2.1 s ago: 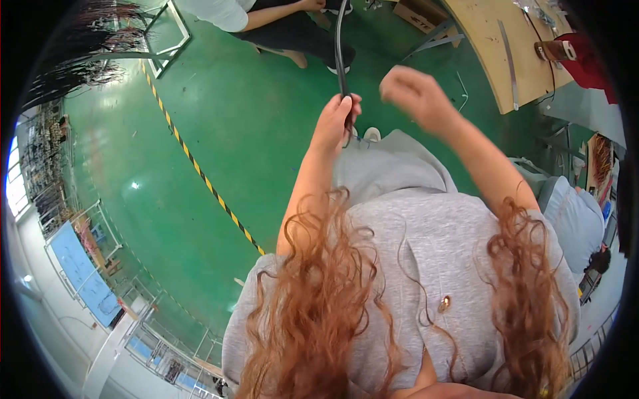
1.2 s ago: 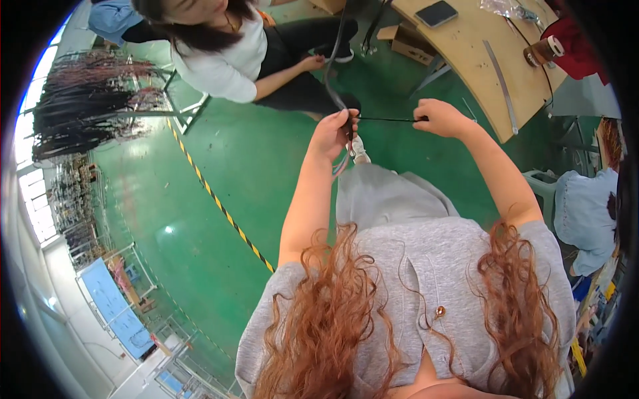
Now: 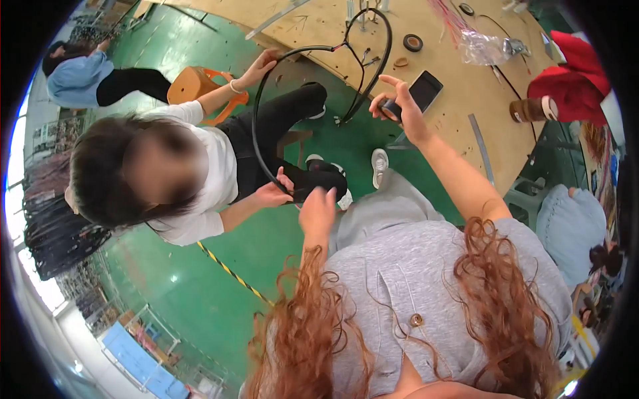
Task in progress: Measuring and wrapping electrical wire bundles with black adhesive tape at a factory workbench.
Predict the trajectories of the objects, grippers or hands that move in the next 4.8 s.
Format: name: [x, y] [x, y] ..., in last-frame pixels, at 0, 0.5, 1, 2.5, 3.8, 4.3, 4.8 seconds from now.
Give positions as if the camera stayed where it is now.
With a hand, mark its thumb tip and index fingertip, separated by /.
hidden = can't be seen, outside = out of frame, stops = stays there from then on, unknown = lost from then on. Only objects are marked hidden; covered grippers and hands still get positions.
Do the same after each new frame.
black wrapped wire harness: [268, 75] [268, 75] [333, 59] [339, 59] [351, 52] [354, 44] [345, 47]
black tape roll: [390, 110] [405, 109] [391, 87] [363, 86] [341, 57] [346, 61] [342, 47]
left hand: [331, 190]/[323, 191] [397, 111]/[390, 111] [333, 69]/[327, 63] [336, 67]/[333, 73] [350, 72]/[348, 77] [348, 64]/[354, 73] [344, 69]/[340, 74]
right hand: [410, 83]/[384, 81] [406, 94]/[388, 93] [386, 83]/[383, 87] [358, 72]/[355, 78] [354, 61]/[348, 71] [354, 61]/[339, 56] [365, 58]/[353, 63]

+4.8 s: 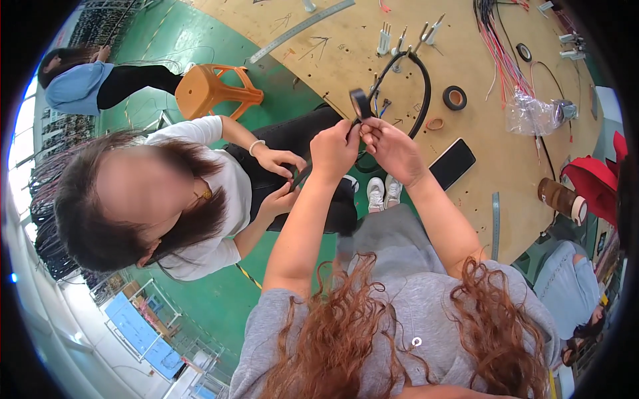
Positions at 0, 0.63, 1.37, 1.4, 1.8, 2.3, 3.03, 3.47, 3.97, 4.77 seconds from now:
black wrapped wire harness: [361, 117] [356, 116] [370, 104] [371, 103] [367, 116] [366, 110] [382, 109] [376, 110] [366, 108] [341, 110]
black tape roll: [360, 104] [377, 133] [348, 111] [356, 120] [384, 133] [351, 100] [392, 136] [500, 143] stops
left hand: [359, 129]/[353, 133] [349, 123]/[346, 127] [363, 129]/[357, 133] [364, 131]/[357, 134] [355, 126]/[355, 120] [364, 123]/[360, 118] [380, 113]/[378, 117] [381, 120]/[375, 120] [365, 107]/[370, 118] [333, 133]/[326, 121]
right hand: [386, 124]/[370, 126] [382, 121]/[371, 132] [355, 96]/[344, 99] [357, 99]/[347, 98] [384, 116]/[369, 128] [361, 103]/[350, 102] [385, 123]/[380, 131] [493, 133]/[492, 138] [475, 140]/[475, 136] [497, 223]/[504, 218]

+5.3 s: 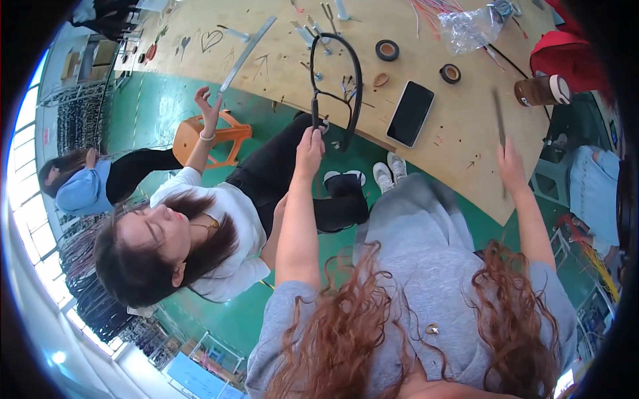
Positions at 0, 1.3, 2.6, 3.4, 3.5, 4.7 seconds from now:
black wrapped wire harness: [315, 107] [329, 93] [329, 112] [316, 139] [315, 137] [327, 121]
short steel ruler: [502, 143] [337, 165] [488, 139] [492, 126] stops
left hand: [319, 132]/[324, 131] [333, 131]/[344, 138] [330, 137]/[337, 151] [246, 155]/[248, 162] [245, 136]/[246, 142] [345, 109]/[346, 112]
right hand: [496, 147]/[496, 137] [344, 146]/[341, 152] [478, 102]/[483, 80] outside outside outside

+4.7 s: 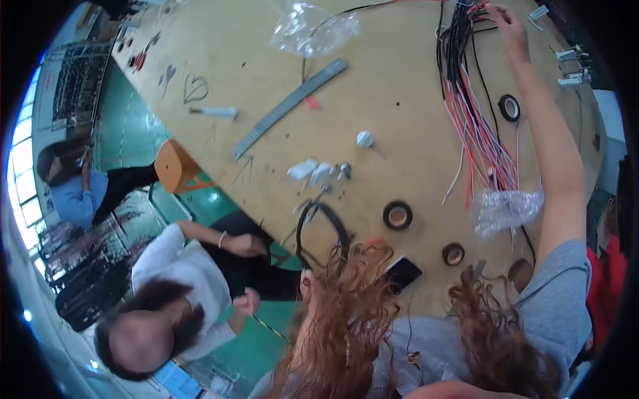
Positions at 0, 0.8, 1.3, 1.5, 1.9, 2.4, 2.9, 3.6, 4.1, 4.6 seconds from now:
black wrapped wire harness: [302, 256] [299, 270] [311, 281] [309, 278] [307, 274] [309, 272] [306, 272] [308, 267] [308, 268] [304, 274]
red tape roll: hidden [319, 320] [331, 322] [330, 318] [328, 317] [328, 314] [334, 310] [338, 298] [318, 304] [323, 296]
left hand: [323, 244]/[323, 250] [304, 288]/[316, 298] [312, 295]/[322, 308] [313, 292]/[321, 307] [311, 289]/[319, 303] [312, 286]/[320, 298] [311, 289]/[323, 298] [306, 285]/[312, 286] [302, 287]/[307, 282] [304, 296]/[315, 293]
right hand: [498, 15]/[505, 13] [325, 325]/[327, 317] [335, 330]/[330, 328] [341, 329]/[339, 318] [340, 330]/[341, 331] [339, 326]/[336, 328] [346, 319]/[342, 309] [340, 295]/[337, 289] [316, 301]/[310, 294] [328, 304]/[327, 286]

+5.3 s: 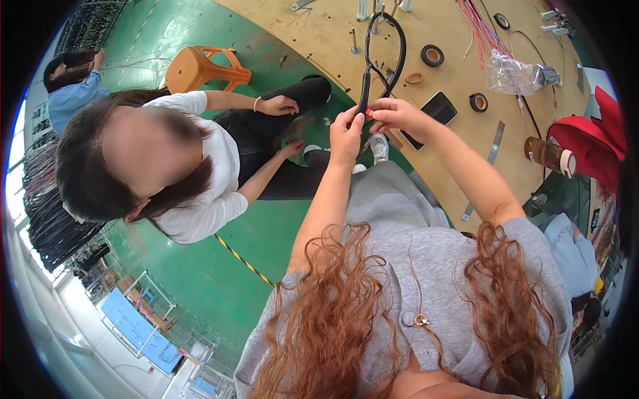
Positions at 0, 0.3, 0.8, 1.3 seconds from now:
red tape roll: [371, 114] [371, 114] [409, 125] [383, 111]
left hand: [363, 116]/[365, 110] [367, 117]/[364, 112] [360, 107]/[377, 118] [360, 105]/[378, 119]
right hand: [376, 117]/[366, 113] [366, 119]/[377, 109] [409, 111]/[405, 116] [381, 103]/[375, 107]

